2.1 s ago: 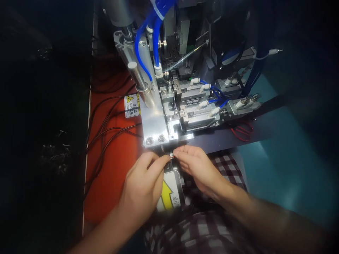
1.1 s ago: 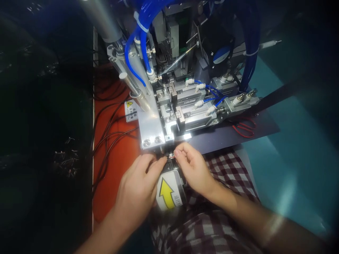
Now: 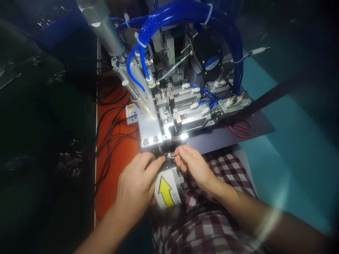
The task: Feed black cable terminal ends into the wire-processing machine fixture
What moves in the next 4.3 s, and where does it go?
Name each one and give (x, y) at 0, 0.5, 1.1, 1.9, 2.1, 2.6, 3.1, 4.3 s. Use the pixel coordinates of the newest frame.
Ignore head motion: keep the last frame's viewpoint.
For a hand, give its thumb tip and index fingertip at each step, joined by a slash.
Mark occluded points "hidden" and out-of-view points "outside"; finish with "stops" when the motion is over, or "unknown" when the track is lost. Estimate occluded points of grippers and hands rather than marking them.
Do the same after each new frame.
black cable with stripped wire ends: (168, 157) (167, 157) (142, 168) (138, 141) (134, 140) (117, 144) stops
black cable with stripped wire ends: hidden hidden hidden hidden hidden outside outside (163, 220)
left hand: (154, 166)/(162, 160) (154, 165)/(163, 160) (122, 178)/(136, 172) (129, 148)/(135, 143) (140, 135)/(137, 125) outside/(32, 248) outside (166, 233)/(168, 208)
right hand: (177, 146)/(177, 158) (171, 150)/(176, 159) (170, 153)/(177, 161) (213, 183)/(212, 190) (213, 200)/(217, 205) unknown

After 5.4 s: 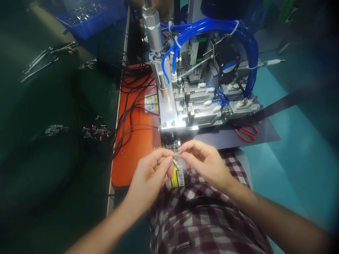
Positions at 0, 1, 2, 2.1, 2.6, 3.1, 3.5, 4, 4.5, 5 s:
black cable with stripped wire ends: (174, 158) (176, 156) (176, 155) (176, 156) (176, 156) (176, 156) (178, 156) (184, 164) (182, 160) (181, 158)
left hand: (176, 157)/(176, 163) (178, 156)/(178, 155) (177, 153)/(176, 159) (177, 154)/(177, 160) (176, 153)/(175, 157) (175, 154)/(174, 158) (178, 155)/(176, 160) (185, 164)/(182, 165) (183, 160)/(180, 162) (181, 158)/(179, 162)
right hand: (181, 154)/(180, 154) (181, 159)/(183, 166) (180, 153)/(182, 157) (181, 154)/(182, 157) (179, 155)/(182, 158) (178, 156)/(180, 159) (180, 154)/(183, 158) (184, 155)/(187, 160) (186, 160)/(188, 163) (183, 160)/(186, 163)

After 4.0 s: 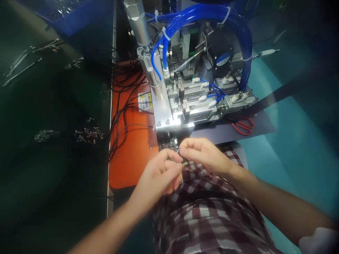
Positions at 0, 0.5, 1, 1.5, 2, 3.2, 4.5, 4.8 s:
black cable with stripped wire ends: (181, 163) (178, 159) (177, 157) (176, 157) (175, 157) (175, 158) (178, 147) (177, 148)
left hand: (182, 163)/(179, 164) (179, 159)/(177, 161) (177, 157)/(176, 161) (174, 155)/(174, 160) (177, 156)/(173, 165) (177, 157)/(173, 163) (178, 149)/(180, 152) (180, 147)/(176, 152)
right hand: (180, 154)/(184, 158) (183, 158)/(185, 162) (179, 159)/(183, 162) (178, 160)/(181, 163) (177, 158)/(182, 159) (179, 159)/(182, 163) (180, 144)/(186, 152) (180, 146)/(185, 154)

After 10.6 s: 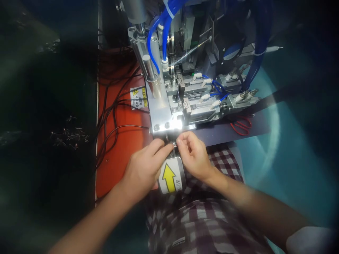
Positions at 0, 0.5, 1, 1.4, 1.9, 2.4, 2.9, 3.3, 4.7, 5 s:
black cable with stripped wire ends: (174, 145) (175, 145) (174, 146) (174, 146) (171, 146) (173, 146) (153, 149) (152, 148) (125, 125) (125, 125)
left hand: (160, 158)/(171, 147) (161, 156)/(171, 146) (162, 155)/(172, 146) (158, 154)/(169, 147) (158, 152)/(168, 148) (160, 154)/(170, 148) (137, 158)/(144, 154) (131, 167)/(143, 151) outside/(13, 242) outside
right hand: (179, 141)/(179, 144) (181, 140)/(183, 146) (178, 141)/(183, 149) stops

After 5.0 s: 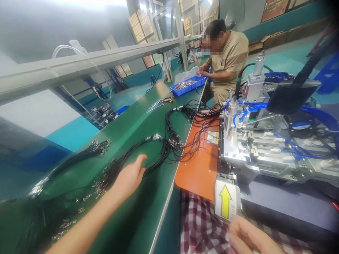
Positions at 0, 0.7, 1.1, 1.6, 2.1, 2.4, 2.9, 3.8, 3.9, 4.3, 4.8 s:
black cable with stripped wire ends: (145, 169) (200, 201) (213, 188) (237, 178) (234, 176) (234, 179) (240, 186) (238, 175) (238, 176) (236, 178) (236, 179)
left hand: (146, 168)/(151, 164) (181, 192)/(186, 181) (197, 191)/(205, 189) (236, 179)/(237, 180) (233, 177)/(235, 175) (234, 179)/(236, 183) (241, 186)/(239, 194) (241, 176)/(233, 182) (240, 177)/(234, 183) (238, 176)/(233, 180) (239, 180)/(233, 183)

